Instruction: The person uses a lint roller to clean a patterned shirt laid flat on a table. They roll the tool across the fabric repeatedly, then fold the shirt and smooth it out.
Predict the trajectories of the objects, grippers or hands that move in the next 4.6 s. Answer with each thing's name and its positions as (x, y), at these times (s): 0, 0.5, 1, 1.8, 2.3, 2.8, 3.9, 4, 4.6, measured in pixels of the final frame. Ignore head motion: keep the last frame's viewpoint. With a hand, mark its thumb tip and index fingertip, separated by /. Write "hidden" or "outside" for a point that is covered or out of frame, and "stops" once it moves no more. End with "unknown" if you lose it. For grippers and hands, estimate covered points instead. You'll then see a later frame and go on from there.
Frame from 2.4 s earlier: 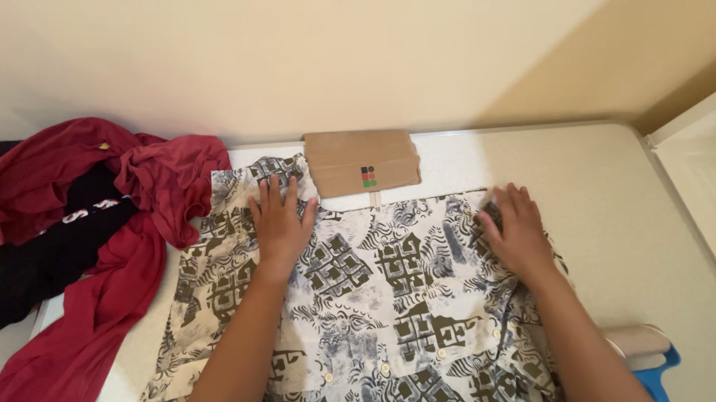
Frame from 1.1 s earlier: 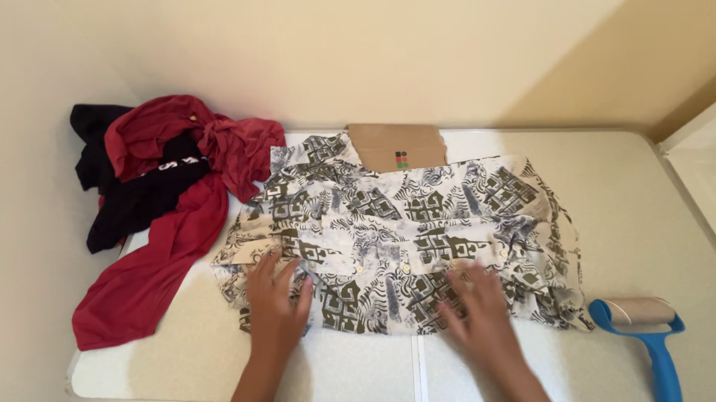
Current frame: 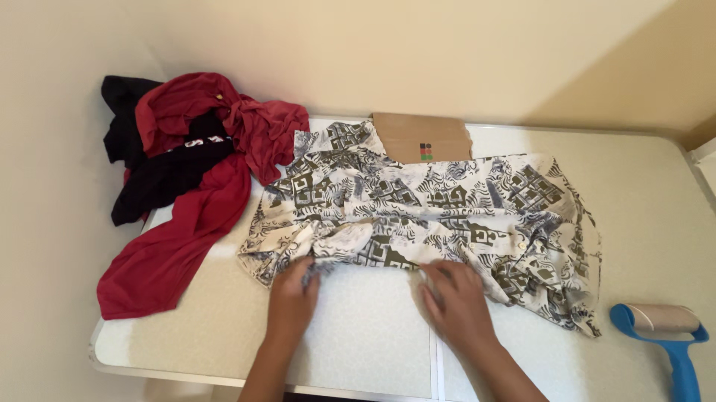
patterned white and olive shirt: (425, 223) (427, 203) (422, 209) (421, 222) (427, 226) (424, 229) (419, 233) (420, 258) (426, 282)
left hand: (321, 268)/(313, 252) (291, 202)/(291, 190) (325, 297)/(293, 266) (315, 296)/(316, 281) (283, 261)/(281, 256) (288, 249)/(296, 239) (345, 317)/(350, 298) (336, 339)/(339, 320) (429, 306)/(423, 288)
right hand: (422, 289)/(424, 265) (435, 215)/(434, 208) (398, 259)/(398, 243) (345, 321)/(354, 283) (354, 291)/(351, 284) (394, 288)/(386, 280) (584, 299)/(589, 284) (609, 317)/(612, 303) (563, 352)/(568, 330)

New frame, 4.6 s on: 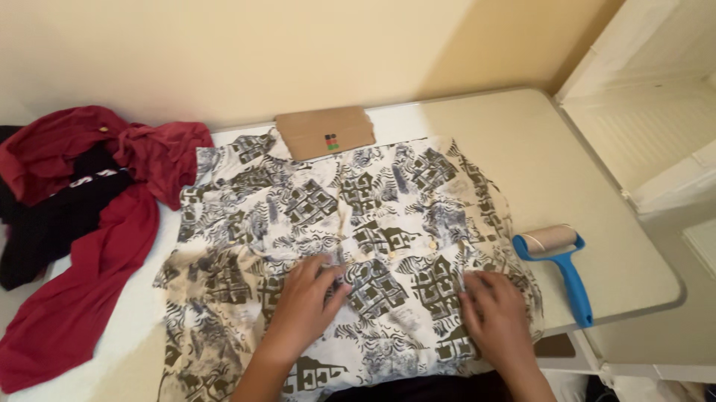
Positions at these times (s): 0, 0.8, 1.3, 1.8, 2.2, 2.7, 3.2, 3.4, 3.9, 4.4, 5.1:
patterned white and olive shirt: (341, 268) (355, 259) (352, 250) (353, 243) (351, 245) (353, 246) (354, 246) (353, 248) stops
blue lint roller: (556, 257) (559, 264) (584, 238) stops
left hand: (346, 290)/(340, 274) (415, 268)/(412, 244) (490, 250)/(489, 231) (490, 240)/(487, 230) (462, 236)/(472, 217) (473, 239)/(475, 223) (476, 217)/(477, 209) (474, 215)/(472, 212) (469, 226)/(472, 212) (474, 249)/(473, 234) (473, 253)/(472, 244)
right hand: (469, 298)/(471, 277) (567, 288)/(578, 267) (589, 256)/(608, 239) (532, 256)/(537, 241) (478, 268)/(489, 248) (499, 245)/(496, 234) (492, 246)/(489, 230) (481, 243)/(478, 230) (488, 245)/(489, 240) (489, 250)/(492, 245) (490, 246)/(490, 239)

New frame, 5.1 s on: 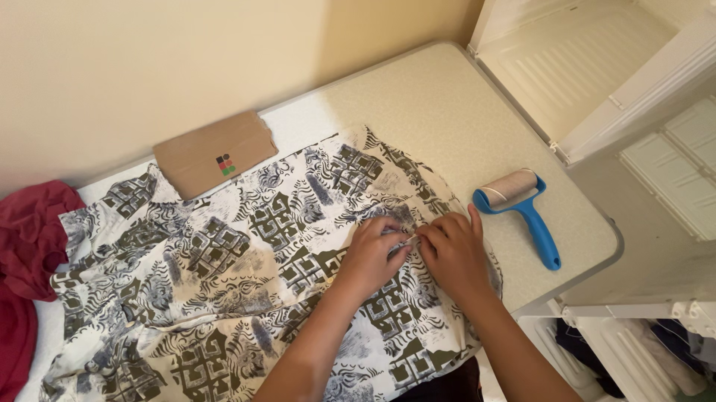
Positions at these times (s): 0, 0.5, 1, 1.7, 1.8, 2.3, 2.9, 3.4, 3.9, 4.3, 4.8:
patterned white and olive shirt: (273, 286) (273, 287) (278, 291) (275, 291) (274, 293) (276, 299) (277, 300) (282, 297) (284, 296) stops
left hand: (407, 250)/(405, 240) (410, 247)/(408, 230) (394, 222)/(396, 209) (385, 244)/(386, 232) (385, 255)/(381, 234) (374, 269)/(367, 245) (374, 270)/(368, 246) (372, 270)/(366, 247) (370, 268)/(366, 247) (375, 269)/(368, 245) (377, 273)/(378, 249)
right hand: (422, 239)/(421, 232) (427, 250)/(426, 241) (428, 248)/(424, 231) (467, 278)/(483, 258) (475, 271)/(480, 260) (490, 253)/(503, 244) (506, 252)/(518, 229) (431, 214)/(428, 207) (439, 229)/(443, 206) (422, 246)/(429, 221) (400, 234)/(404, 207)

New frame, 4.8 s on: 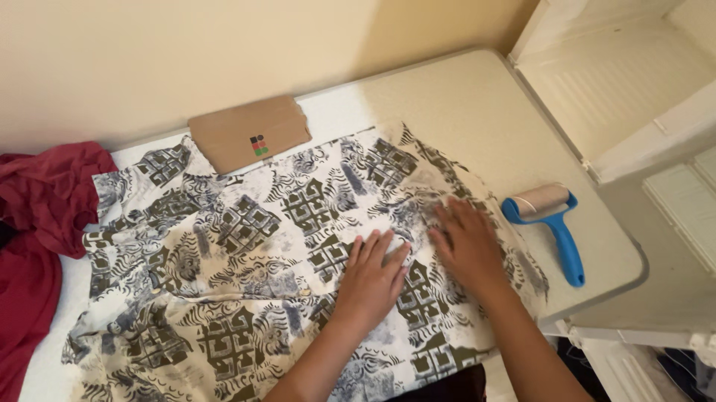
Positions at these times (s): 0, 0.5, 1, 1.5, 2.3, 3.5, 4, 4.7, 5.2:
patterned white and olive shirt: (311, 281) (311, 281) (311, 281) (323, 271) (311, 253) (301, 256) (299, 254) (304, 257) (303, 261)
left hand: (407, 268)/(408, 244) (355, 226)/(336, 197) (311, 229)/(300, 207) (145, 200)/(116, 185) (99, 116)/(71, 92) (106, 348)/(79, 325) (82, 366)/(86, 357) (195, 396)/(142, 379) (208, 388)/(185, 366)
right hand: (432, 232)/(438, 206) (387, 167)/(396, 141) (383, 158)/(394, 127) (349, 174)/(359, 149) (337, 121)/(346, 97) (287, 304)/(295, 270) (286, 305)/(291, 273) (385, 307)/(397, 275) (390, 298)/(405, 266)

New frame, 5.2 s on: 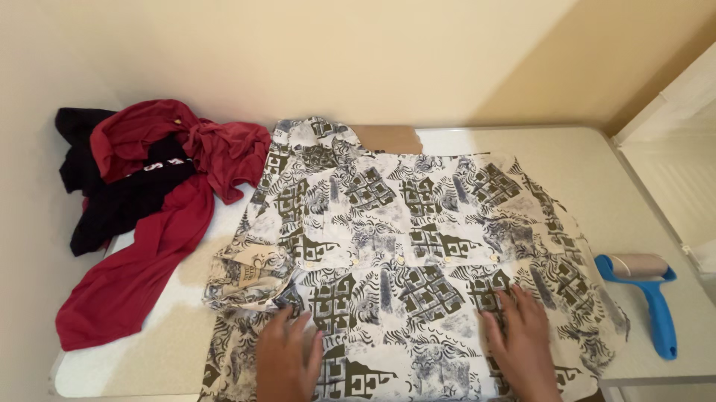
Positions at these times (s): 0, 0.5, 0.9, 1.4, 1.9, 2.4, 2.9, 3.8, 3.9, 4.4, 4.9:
blue lint roller: (642, 281) (642, 281) (642, 281) (642, 281) (642, 281) (642, 281) (642, 281) (642, 281) (645, 281) (589, 261) (515, 218)
left hand: (319, 339)/(304, 315) (299, 332)/(292, 319) (296, 253)/(272, 236) (335, 172)/(321, 162) (361, 140)/(364, 135) (303, 140)/(293, 132) (327, 152)/(316, 143) (440, 244)/(428, 216) (442, 249)/(430, 220) (442, 250)/(429, 222) (390, 199)/(378, 180)
right hand: (487, 316)/(504, 292) (491, 312)/(502, 285) (476, 240)/(489, 222) (475, 195)/(486, 181) (474, 188)/(483, 175) (472, 187)/(483, 173) (475, 189)/(489, 170) (634, 296)/(680, 284) (638, 305)/(676, 292) (593, 287)/(604, 271) (519, 233)/(525, 221)

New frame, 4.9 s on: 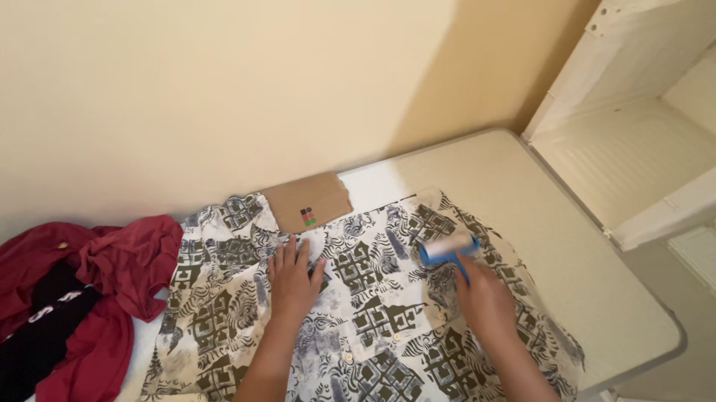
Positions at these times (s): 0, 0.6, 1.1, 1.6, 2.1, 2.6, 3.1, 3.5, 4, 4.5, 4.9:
blue lint roller: (452, 254) (469, 274) (441, 218) (471, 280) (441, 225) (478, 291) (441, 236) (468, 280) (445, 245) (459, 252) (465, 315)
left hand: (323, 260)/(306, 240) (321, 260)/(306, 238) (322, 260)/(307, 240) (321, 262)/(306, 241) (329, 273)/(317, 252) (353, 325)/(339, 295) (352, 329)/(340, 299) (350, 330)/(338, 301) (352, 329)/(340, 299) (335, 323)/(320, 296) (298, 336)/(276, 312)
right hand: (458, 272)/(462, 256) (478, 285)/(479, 272) (446, 224)/(448, 218) (484, 293)/(483, 282) (447, 234)/(447, 225) (489, 302)/(489, 288) (456, 239)/(456, 233) (482, 289)/(480, 282) (463, 249)/(461, 241) (469, 266)/(469, 255) (479, 336)/(478, 317)

